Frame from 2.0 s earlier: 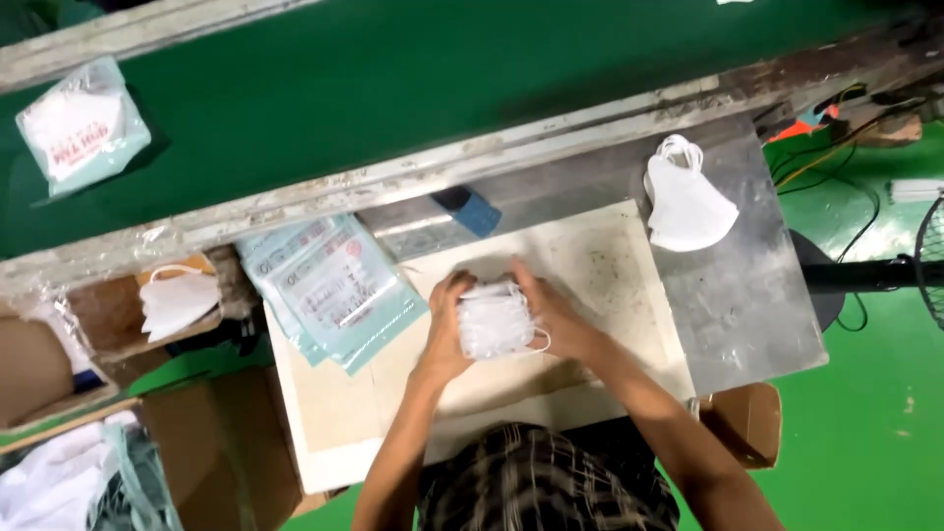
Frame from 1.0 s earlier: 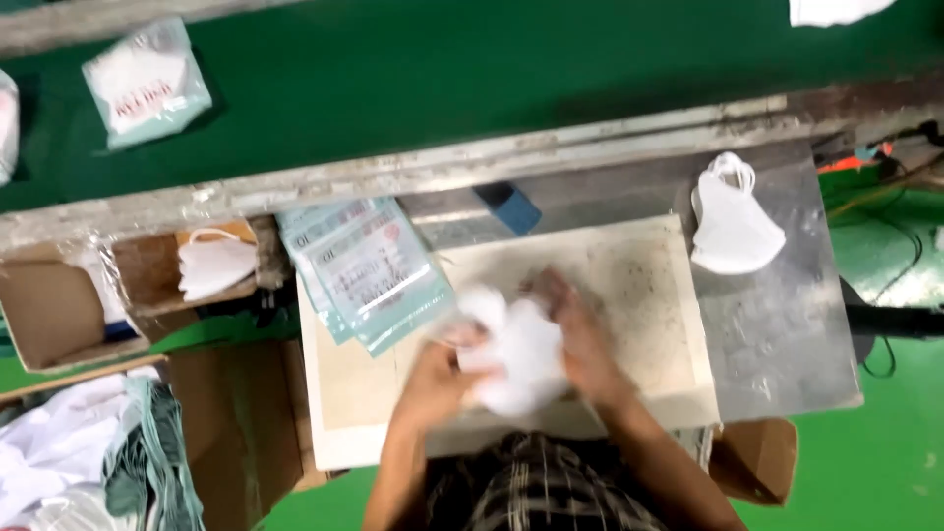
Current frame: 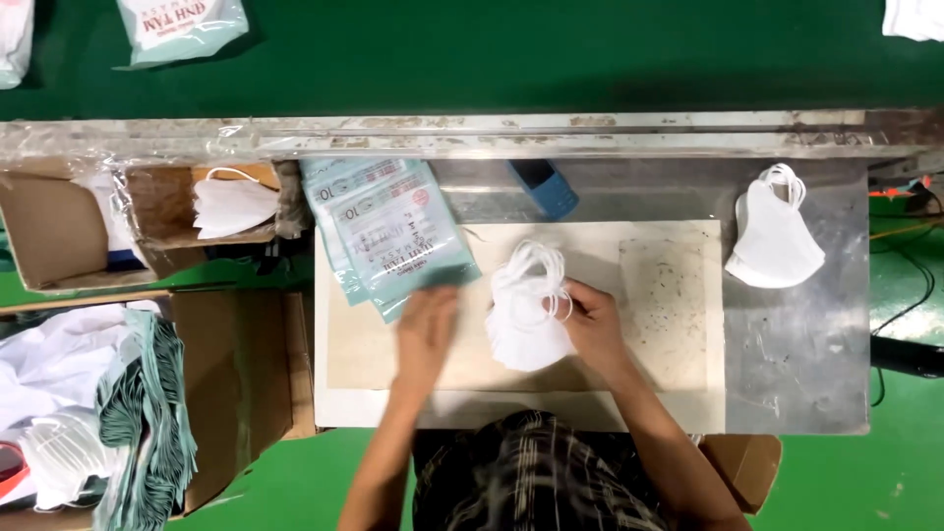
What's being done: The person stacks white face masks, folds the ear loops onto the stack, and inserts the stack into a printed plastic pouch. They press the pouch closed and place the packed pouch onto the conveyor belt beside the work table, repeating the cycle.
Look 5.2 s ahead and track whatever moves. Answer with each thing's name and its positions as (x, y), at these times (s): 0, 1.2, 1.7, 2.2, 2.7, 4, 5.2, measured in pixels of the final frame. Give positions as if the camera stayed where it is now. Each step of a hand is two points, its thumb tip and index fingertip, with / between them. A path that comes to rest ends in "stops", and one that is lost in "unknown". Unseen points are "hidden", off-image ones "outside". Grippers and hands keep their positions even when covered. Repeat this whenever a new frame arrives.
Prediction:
stack of white face masks: (528, 313) (477, 328) (430, 304) (436, 394) (421, 361) (408, 436) (293, 262)
printed plastic pouch: (403, 243) (450, 258) (382, 303) (463, 370) (455, 339) (431, 405) (295, 240)
left hand: (458, 311)/(459, 293) (456, 336)/(434, 317) (455, 322)/(448, 294) (472, 356)/(465, 342) (440, 324)/(440, 313) (470, 354)/(472, 335) (332, 210)/(363, 215)
right hand: (544, 303)/(539, 292) (515, 297)/(508, 281) (495, 313)/(490, 289) (508, 348)/(499, 341) (533, 304)/(533, 298) (537, 329)/(540, 320) (596, 240)/(604, 221)

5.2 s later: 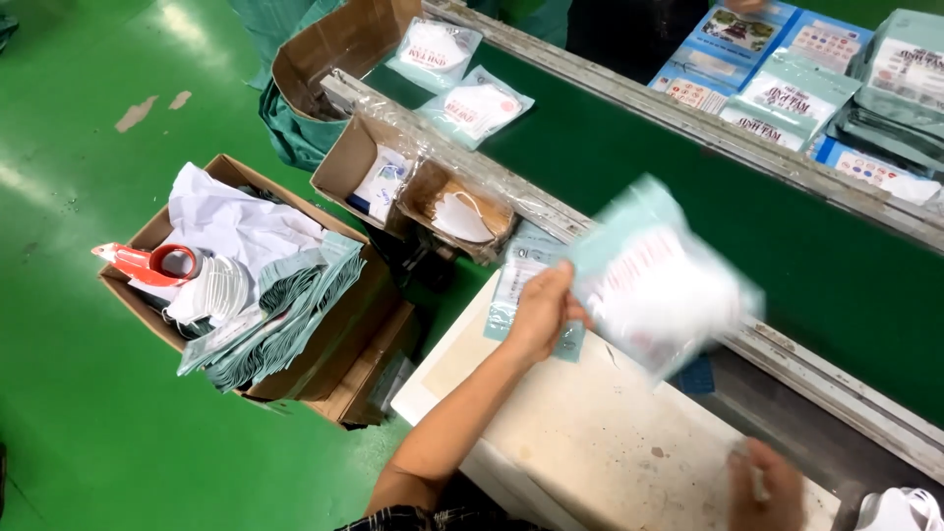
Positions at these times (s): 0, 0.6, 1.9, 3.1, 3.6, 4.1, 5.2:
stack of white face masks: (671, 292) (776, 152) stops
printed plastic pouch: (661, 280) (774, 157) stops
stack of white face masks: outside outside outside (719, 478) (716, 494) (673, 513) (670, 451)
left hand: (579, 272)/(590, 291) outside (821, 311)/(805, 270) (635, 500)/(679, 446) (644, 510)/(669, 446) (604, 458)/(609, 430) (617, 480)/(619, 419)
right hand: (738, 458)/(755, 448) (696, 455)/(710, 445) outside (653, 486)/(727, 451) (657, 492)/(713, 452) (760, 515)/(742, 474) (600, 477)/(682, 418)

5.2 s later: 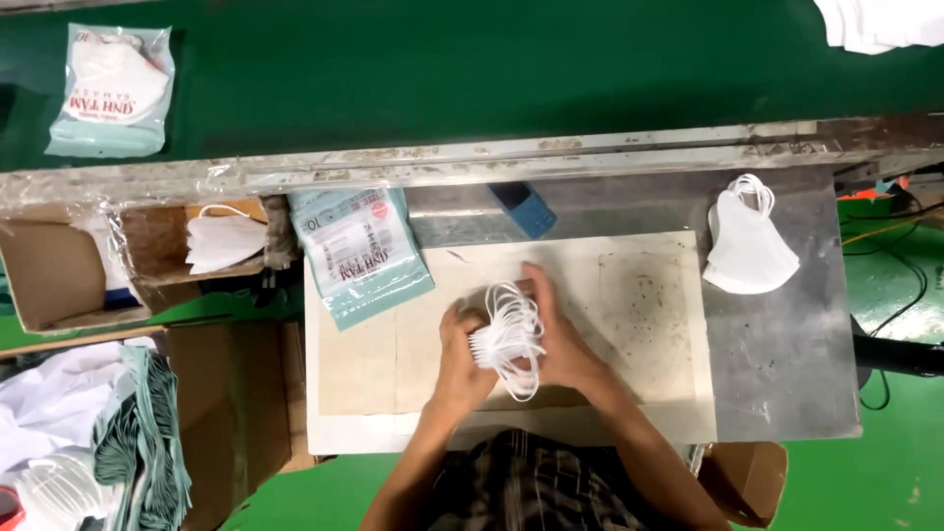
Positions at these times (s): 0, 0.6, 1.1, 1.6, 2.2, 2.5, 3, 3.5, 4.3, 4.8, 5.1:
stack of white face masks: (506, 338) (485, 313) (456, 340) (478, 358) (490, 345) (478, 306) (514, 337) (502, 359) (538, 370) (555, 361) (557, 356)
printed plastic pouch: (364, 254) (352, 268) (362, 275) (412, 306) (449, 275) (385, 294) (493, 343) (506, 355) (531, 367) (558, 352) (557, 348)
left hand: (519, 358)/(480, 315) (390, 323)/(386, 300) (402, 337)/(404, 322) (462, 358)/(463, 348) (477, 352)/(459, 323) (465, 333)/(451, 304) (526, 409)/(514, 369) (467, 350)/(467, 333) (502, 359)/(512, 341) (516, 328)/(521, 318) (526, 318)/(530, 307)
right hand: (499, 377)/(522, 271) (505, 300)/(499, 279) (471, 321)/(463, 313) (493, 330)/(494, 330) (516, 313)/(511, 302) (510, 336)/(508, 294) (536, 350)/(524, 332) (548, 347)/(545, 329) (551, 350)/(548, 342) (569, 327)/(571, 318) (568, 327)/(576, 317)

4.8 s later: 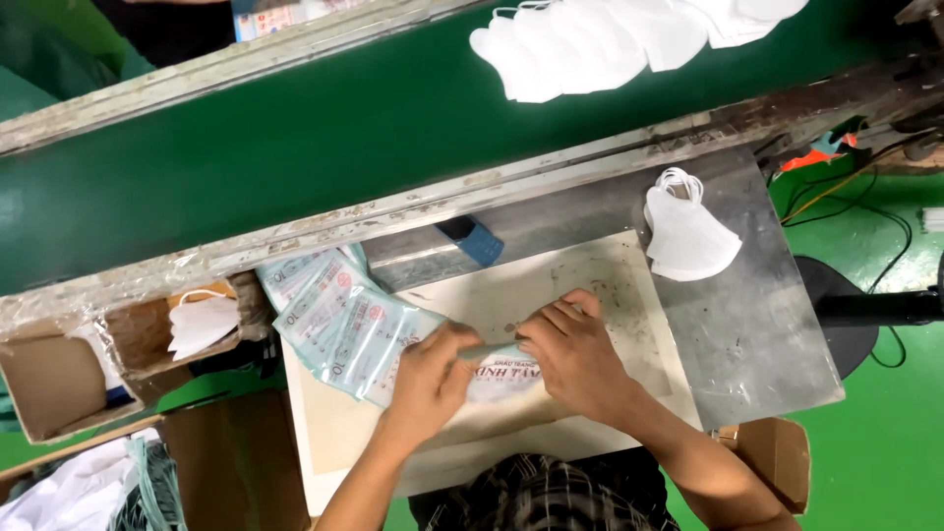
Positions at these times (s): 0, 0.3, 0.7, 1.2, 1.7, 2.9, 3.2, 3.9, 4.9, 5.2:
stack of white face masks: (501, 379) (500, 374) (506, 370) (292, 223) (206, 177) stops
printed plastic pouch: (499, 370) (490, 369) (495, 365) (255, 214) (160, 214) stops
stack of white face masks: (587, 47) (587, 47) (587, 47) (587, 47) (563, 61) (529, 329) (523, 290) (518, 323) (499, 280) (499, 280)
single white face mask: hidden hidden hidden hidden hidden hidden hidden hidden (471, 334) (458, 355)
left hand: (473, 355)/(476, 345) (479, 345)/(480, 334) (495, 356)/(494, 345) (192, 206)/(150, 206) (460, 72)/(402, 72) (540, 360)/(508, 298) (502, 337)/(489, 317) (493, 347)/(484, 321) (439, 328)/(431, 312) (443, 373)/(442, 344)
right hand: (524, 346)/(522, 337) (521, 346)/(526, 335) (518, 348)/(521, 343) (597, 261)/(604, 215) (619, 125)/(640, 88) (532, 354)/(538, 268) (541, 328)/(563, 246) (579, 295)/(519, 298) (516, 298)/(503, 307) (490, 310)/(473, 322)

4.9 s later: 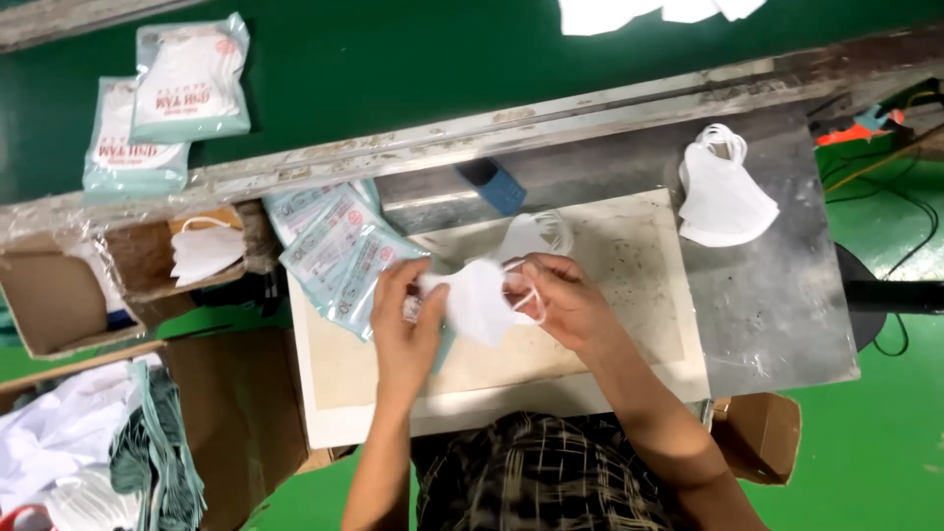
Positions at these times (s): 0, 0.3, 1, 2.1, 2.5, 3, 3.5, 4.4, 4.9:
single white face mask: (475, 299) (460, 321) (442, 309) (388, 297) (432, 301) (446, 300) (464, 291) (432, 310) (419, 325)
left hand: (442, 290)/(434, 273) (442, 338)/(443, 308) (389, 329)/(438, 296) (377, 329)/(373, 312) (417, 327)/(371, 306) (474, 349)/(462, 334) (250, 378)/(260, 354) (364, 349)/(374, 342) (335, 354)/(362, 342)
right hand: (526, 265)/(511, 273) (498, 277)/(478, 287) (474, 323)/(473, 320) (499, 305)/(489, 296) (499, 309)/(492, 302) (488, 334)/(480, 325) (636, 217)/(633, 210) (545, 227)/(500, 229) (534, 261)/(462, 269)

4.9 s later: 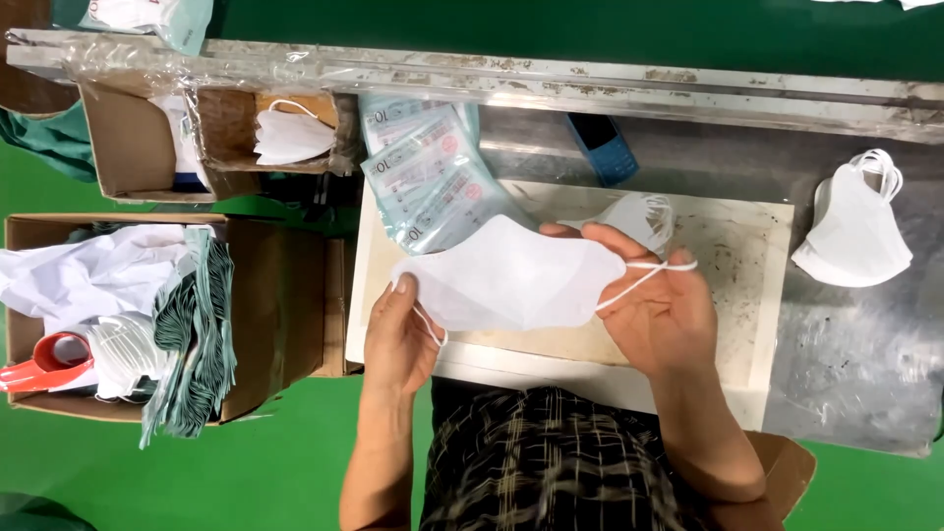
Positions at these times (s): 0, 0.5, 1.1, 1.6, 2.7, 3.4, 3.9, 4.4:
stack of white face masks: (634, 221) (634, 221) (634, 221) (684, 239) (649, 285) (588, 307) (564, 313) (566, 322)
single white face mask: (506, 277) (491, 281) (564, 309) (629, 257) hidden hidden hidden hidden
printed plastic pouch: (454, 214) (454, 214) (454, 214) (454, 214) (454, 214) (475, 234) (509, 244) (534, 234)
left hand: (403, 280)/(432, 276) (432, 289)/(466, 258) (510, 305)/(507, 277) (610, 254)/(595, 191) (583, 305)/(601, 257) (506, 291)/(503, 278) (511, 297)/(509, 291) (531, 318)/(521, 286)
right hand: (665, 246)/(583, 233) (580, 360)/(564, 236) (596, 306)/(568, 289) (641, 269)/(652, 248) (613, 321)/(648, 250) (597, 300)/(593, 282) (578, 294)/(578, 279) (583, 298)/(575, 272)

